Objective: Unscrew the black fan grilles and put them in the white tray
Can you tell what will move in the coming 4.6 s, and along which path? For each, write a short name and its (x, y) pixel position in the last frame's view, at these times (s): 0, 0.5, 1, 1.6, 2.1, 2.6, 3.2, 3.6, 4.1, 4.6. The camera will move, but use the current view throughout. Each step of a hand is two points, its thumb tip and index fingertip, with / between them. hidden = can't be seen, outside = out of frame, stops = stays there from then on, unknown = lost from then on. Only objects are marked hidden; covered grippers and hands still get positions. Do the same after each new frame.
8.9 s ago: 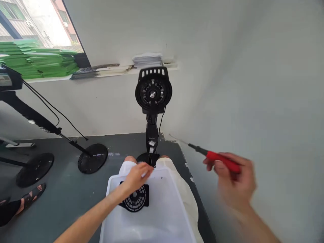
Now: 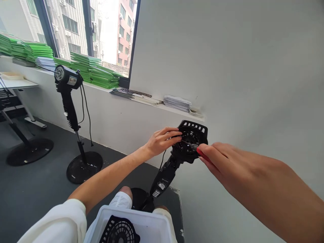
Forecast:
left hand: (178, 141)/(182, 140) (180, 139)/(182, 137) (179, 140)/(183, 138) (181, 142)/(184, 139) (180, 142)/(185, 136) (180, 138)/(184, 136) (178, 139)/(180, 137) (183, 132)/(182, 124) (179, 136)/(179, 128) (180, 136)/(179, 128)

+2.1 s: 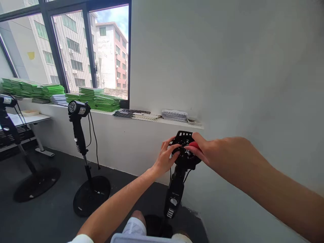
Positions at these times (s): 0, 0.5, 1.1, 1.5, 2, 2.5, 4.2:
left hand: (178, 152)/(181, 146) (177, 149)/(181, 146) (176, 149)/(177, 148) (178, 143)/(177, 135) (175, 146)/(175, 139) (176, 146)/(175, 140) (178, 157)/(179, 149)
right hand: (191, 146)/(202, 147) (191, 149)/(195, 147) (189, 143)/(201, 147) (187, 147)/(194, 145) (185, 149)/(193, 145) (184, 148)/(194, 146) unknown

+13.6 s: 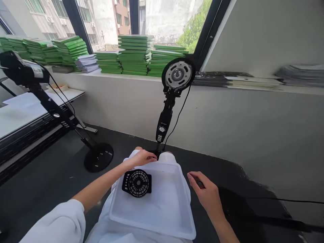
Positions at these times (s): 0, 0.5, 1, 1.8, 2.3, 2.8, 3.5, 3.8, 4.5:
red-handled screwdriver: (199, 182) (165, 180) (163, 175) (161, 160) (177, 162) hidden hidden hidden hidden
black round fan grille: (138, 183) (136, 180) (137, 185) (150, 171) (157, 160) (178, 123) (189, 78) (188, 81) (187, 81)
white plastic tray: (151, 198) (149, 189) (148, 186) (145, 184) (145, 184) (145, 184) (145, 184) (145, 184) hidden
left hand: (155, 158)/(156, 158) (136, 159)/(136, 159) (133, 154)/(135, 158) (142, 156)/(147, 152) (151, 149)/(149, 140) (161, 120)/(158, 110) (170, 72)/(168, 68) (172, 70)/(171, 70) (174, 68)/(176, 60)
right hand: (188, 175)/(186, 176) (143, 194)/(142, 185) (142, 179)/(140, 170) (152, 160)/(155, 162) (170, 147)/(165, 158) (190, 122)/(189, 121) (196, 72)/(195, 80) (196, 75)/(197, 91) (193, 76)/(200, 67)

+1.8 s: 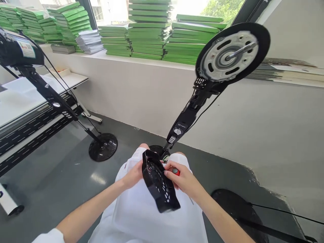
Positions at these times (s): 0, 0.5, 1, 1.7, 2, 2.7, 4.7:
red-handled screwdriver: (176, 173) (198, 181) hidden hidden hidden hidden hidden
black round fan grille: (159, 182) (169, 171) (207, 132) (236, 64) (230, 69) (222, 70) (163, 118)
left hand: (152, 166)/(157, 159) (166, 161)/(162, 148) (190, 132)/(184, 114) (218, 54)/(210, 46) (216, 50)/(213, 50) (219, 47)/(221, 33) unknown
right hand: (163, 172)/(167, 174) (191, 161)/(181, 170) (240, 142)/(229, 133) (284, 52)/(262, 68) (267, 58)/(254, 88) (252, 62)/(261, 46) unknown

